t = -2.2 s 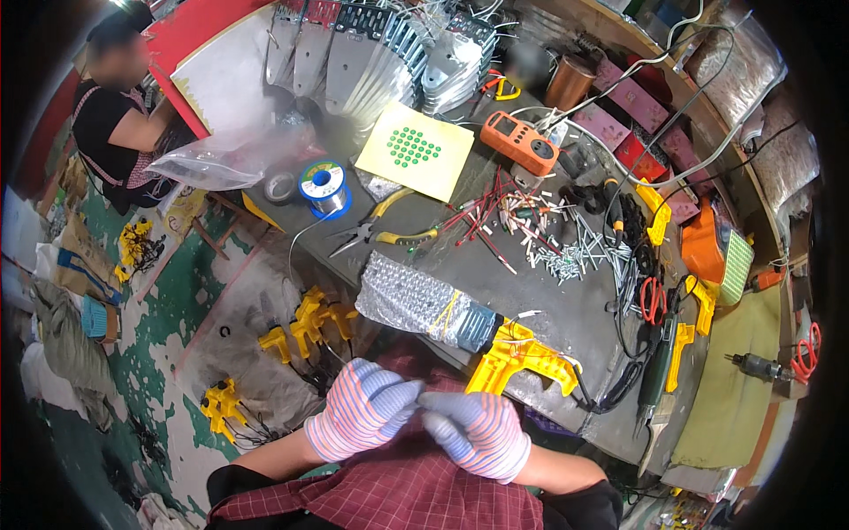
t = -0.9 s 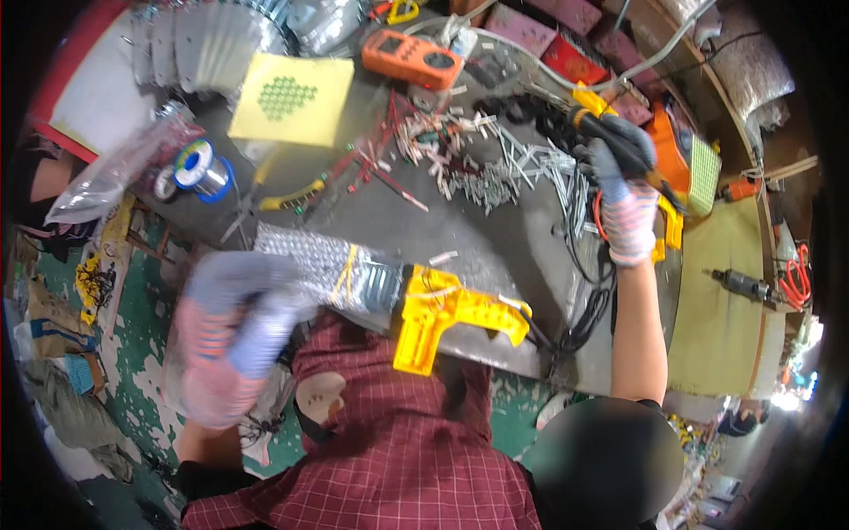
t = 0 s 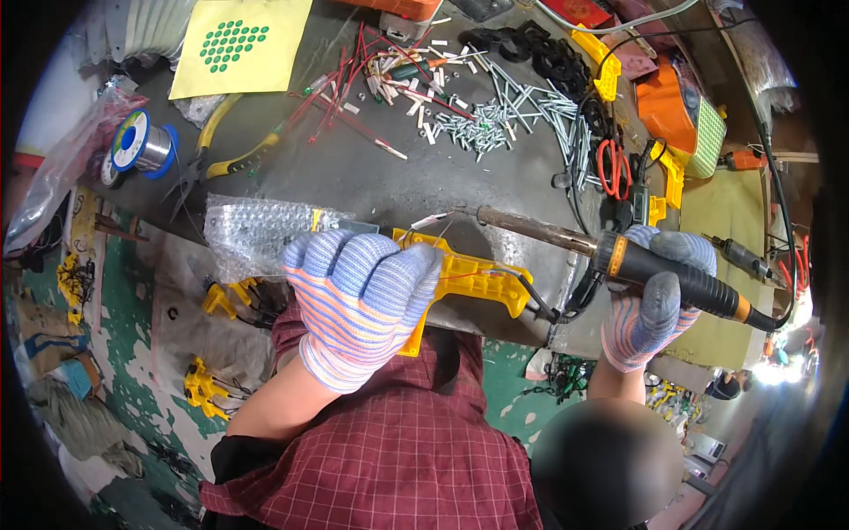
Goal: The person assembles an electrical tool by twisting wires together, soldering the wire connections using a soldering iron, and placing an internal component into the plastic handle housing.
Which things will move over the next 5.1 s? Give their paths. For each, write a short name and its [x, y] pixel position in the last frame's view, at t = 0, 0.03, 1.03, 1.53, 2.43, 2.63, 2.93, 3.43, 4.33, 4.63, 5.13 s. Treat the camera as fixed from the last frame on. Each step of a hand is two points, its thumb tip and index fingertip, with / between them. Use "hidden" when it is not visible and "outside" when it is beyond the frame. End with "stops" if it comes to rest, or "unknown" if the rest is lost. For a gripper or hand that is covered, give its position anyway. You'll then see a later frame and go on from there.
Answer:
black and orange soldering iron: [624, 258] [622, 255] [613, 247] [616, 251] [650, 270] [650, 271] [650, 274] [652, 277] [652, 278] [651, 278] [631, 275]
strand of solder wire: hidden hidden [446, 229] [451, 227] [482, 302] [486, 294] [490, 292] [492, 296] [493, 297] [492, 297] [256, 232]
left hand: [423, 266]/[424, 254] [423, 265]/[425, 252] [432, 262]/[433, 244] [435, 262]/[438, 242] [459, 325]/[465, 317] [462, 317]/[472, 308] [467, 316]/[477, 306] [469, 321]/[476, 310] [470, 320]/[479, 310] [468, 319]/[477, 310] [420, 307]/[425, 294]
right hand: [654, 284]/[671, 241] [655, 283]/[671, 241] [653, 279]/[671, 236] [654, 281]/[668, 240] [693, 265]/[678, 244] [692, 266]/[677, 244] [693, 267]/[678, 246] [696, 268]/[681, 246] [694, 270]/[678, 251] [684, 269]/[675, 254] [679, 270]/[674, 244]

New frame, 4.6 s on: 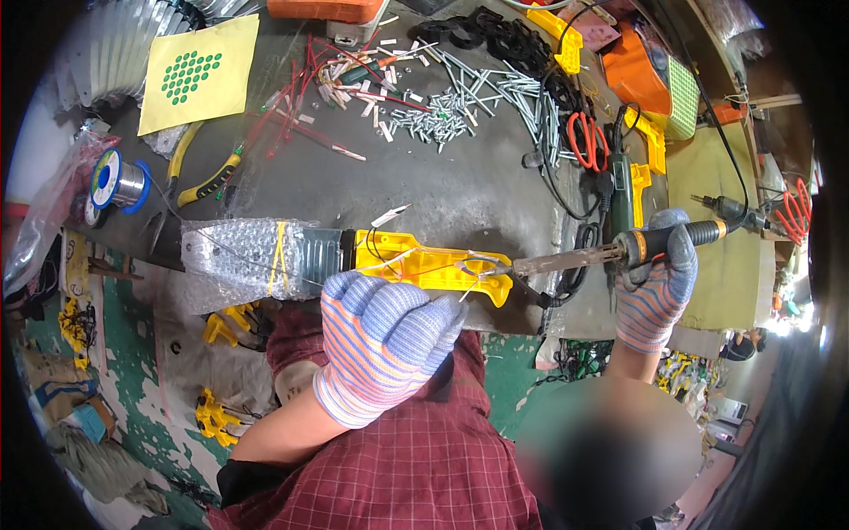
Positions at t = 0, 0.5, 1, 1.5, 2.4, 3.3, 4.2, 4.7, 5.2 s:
yellow-handled tool with bubble-wrapped blade: [349, 252] [349, 252] [349, 252] [349, 252] [349, 252] [349, 252] [349, 252] [419, 265] [410, 267]
black and orange soldering iron: [638, 246] [613, 244] [583, 248] [584, 251] [584, 254] [592, 256] [528, 11] [507, 49] [507, 49]
strand of solder wire: [468, 291] [226, 256] [223, 256] [226, 258] [225, 258] [227, 269] [158, 242] stops
black power cord: [568, 284] [568, 284] [568, 284] [568, 284] [568, 284] [568, 284] [568, 284] [595, 238] [594, 251]
left hand: [448, 319]/[453, 307] [398, 312]/[398, 297] [396, 300]/[407, 277] [400, 298]/[407, 278] [407, 293]/[411, 273] [382, 335]/[379, 324] [317, 387]/[317, 376] [400, 278]/[406, 246] [387, 264]/[392, 250]
right hand: [675, 233]/[663, 219] [667, 232]/[659, 206] [626, 243]/[631, 212] [610, 262]/[633, 211] [609, 263]/[635, 212] [629, 260]/[637, 225] [494, 17]/outside [523, 251]/[528, 239] [482, 268]/[485, 254]

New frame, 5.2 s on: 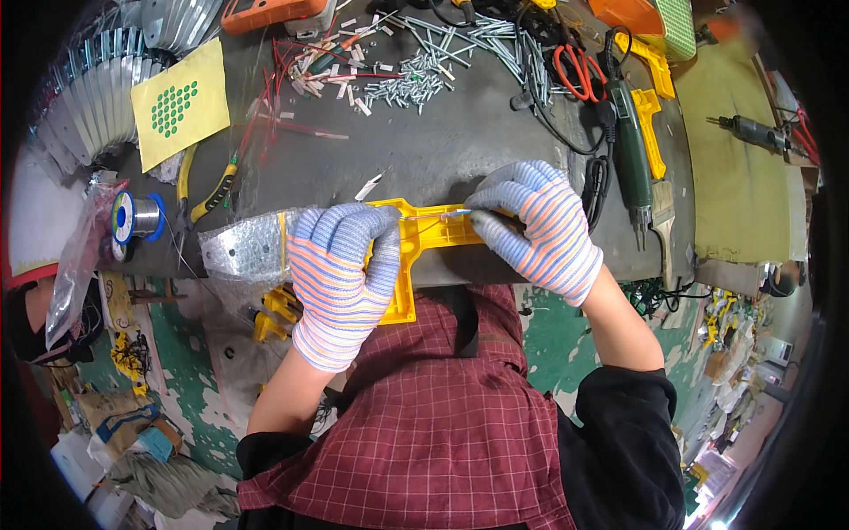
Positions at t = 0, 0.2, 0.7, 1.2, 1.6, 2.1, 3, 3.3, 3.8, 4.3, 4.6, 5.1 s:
yellow-handled tool with bubble-wrapped blade: [409, 232] [410, 232] [415, 234] [412, 214] [424, 239] [422, 241] [418, 233] [301, 244] [404, 238] [341, 211] [403, 206] [403, 206]
black power cord: [596, 185] [595, 182] [583, 189] [583, 189] [583, 189] [583, 189] [581, 188] [582, 191] [584, 181] [586, 160] [596, 152] hidden
left hand: [385, 233]/[384, 218] [387, 235]/[386, 220] [390, 237]/[387, 224] [399, 241]/[393, 228] [393, 245]/[397, 225] [388, 247]/[393, 220] [403, 247]/[395, 210] [432, 241]/[424, 222] [398, 224]/[400, 207] [434, 183]/[424, 163] [192, 241]/[180, 231] [121, 264]/[110, 263]
right hand: [480, 220]/[484, 206] [483, 214]/[487, 205] [471, 236]/[481, 222] [439, 243]/[439, 224] [449, 247]/[457, 233] [446, 238]/[453, 235] [458, 239]/[463, 222] [446, 245]/[451, 224] [525, 246]/[530, 224] [522, 218]/[540, 165] [563, 234]/[562, 199] [148, 234]/[134, 219]

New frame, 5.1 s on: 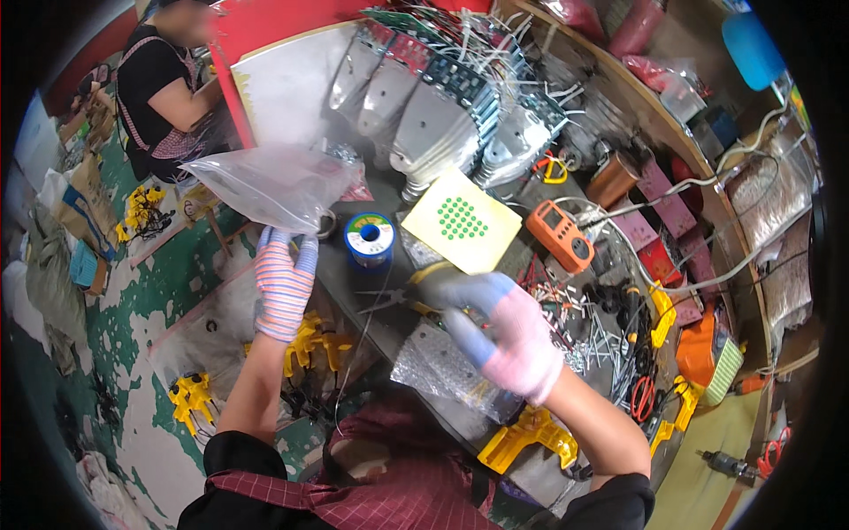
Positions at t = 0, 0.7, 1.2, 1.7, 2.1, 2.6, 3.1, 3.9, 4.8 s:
yellow-handled tool with bubble-wrapped blade: [511, 417] [511, 417] [511, 417] [511, 417] [511, 417] [511, 417] [476, 391] [463, 415] [462, 417]
clear plastic bag: [276, 185] [269, 207] [283, 184] stops
short white wire: hidden hidden hidden hidden [483, 515] [487, 483] hidden hidden [527, 529]
left hand: [313, 238]/[303, 221] [332, 257]/[314, 238] [338, 295]/[332, 278] [564, 473]/[601, 455] [469, 498]/[481, 481] [450, 453]/[477, 458] [475, 414]/[506, 384] [470, 419]/[471, 395] [468, 422]/[474, 395]
right hand: [454, 322]/[444, 295] [304, 161]/[320, 141] [491, 116]/[466, 91] [523, 479]/[531, 470] outside/[493, 517] [494, 519]/[505, 496] [547, 500]/[545, 487] [530, 485]/[531, 468] [510, 482]/[509, 464]

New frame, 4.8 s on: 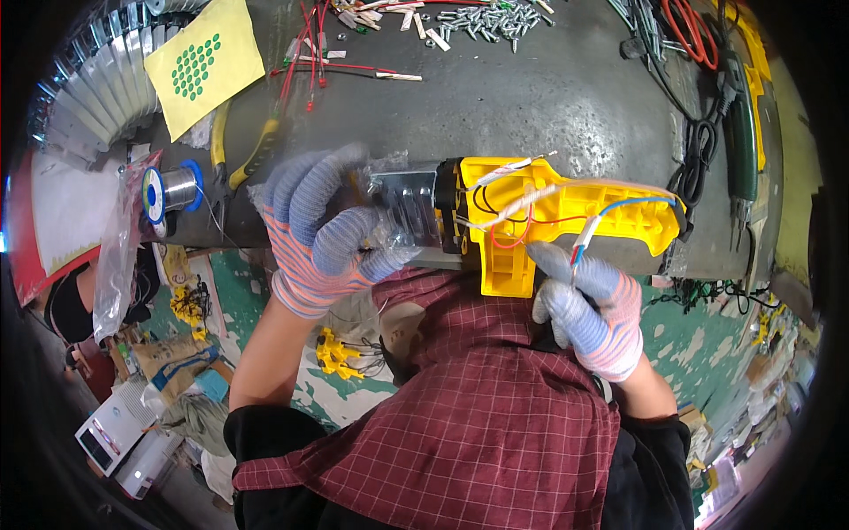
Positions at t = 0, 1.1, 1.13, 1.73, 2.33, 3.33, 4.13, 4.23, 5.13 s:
yellow-handled tool with bubble-wrapped blade: [454, 205] [487, 150] [486, 150] [489, 147] [490, 147] [485, 137] [476, 125] [478, 123] [530, 145]
small metal thermostat switch: hidden hidden hidden [587, 291] [545, 284] [514, 219] [505, 213] stops
left hand: [415, 238]/[365, 211] [470, 196]/[488, 156] [477, 193]/[490, 150] [472, 171]/[468, 133] [463, 183]/[480, 160] [462, 184]/[482, 155] [454, 166]/[469, 143] [454, 163]/[468, 144] [525, 122]/[519, 85]
right hand: [545, 300]/[526, 264] [546, 241]/[516, 190] [546, 245]/[519, 190] [559, 327]/[558, 237] [533, 320]/[527, 251] [541, 258]/[520, 218] [521, 257]/[511, 220] [516, 257]/[509, 215] [537, 191]/[566, 145]

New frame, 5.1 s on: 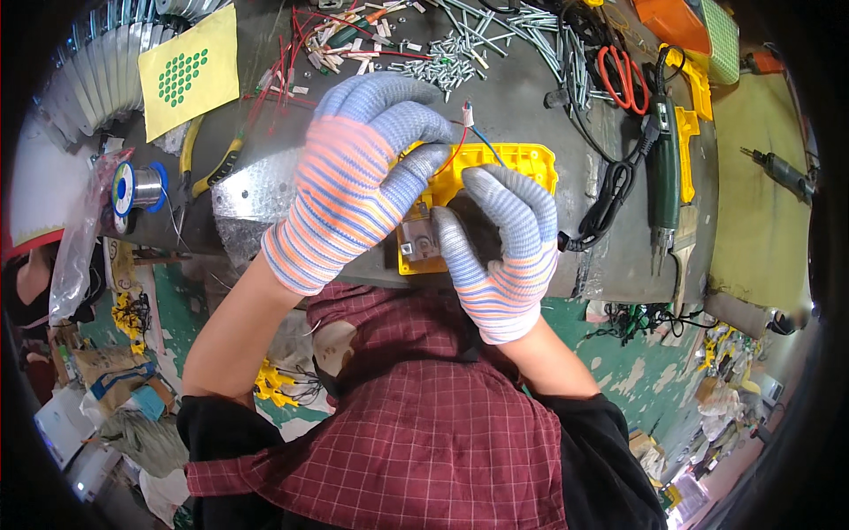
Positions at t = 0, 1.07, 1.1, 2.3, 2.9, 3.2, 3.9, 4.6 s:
yellow-handled tool with bubble-wrapped blade: [444, 179] [404, 186] [403, 186] [379, 174] [379, 174] [379, 174] [378, 176] [365, 182]
strand of solder wire: [179, 233] [179, 233] [179, 233] [179, 233] [179, 233] [179, 233] [179, 233] [207, 261]
left hand: [441, 160]/[440, 131] [405, 142]/[393, 127] [406, 145]/[393, 129] [395, 201]/[378, 170] [423, 266]/[426, 246] [424, 263]/[426, 240] [428, 264]/[430, 249] [336, 343]/[322, 311]
right hand: [450, 218]/[472, 179] [435, 159]/[450, 151] [435, 158]/[451, 151] [455, 242]/[447, 223] [451, 218]/[440, 196] [449, 217]/[440, 196] [469, 239]/[459, 217] [466, 302]/[460, 283]

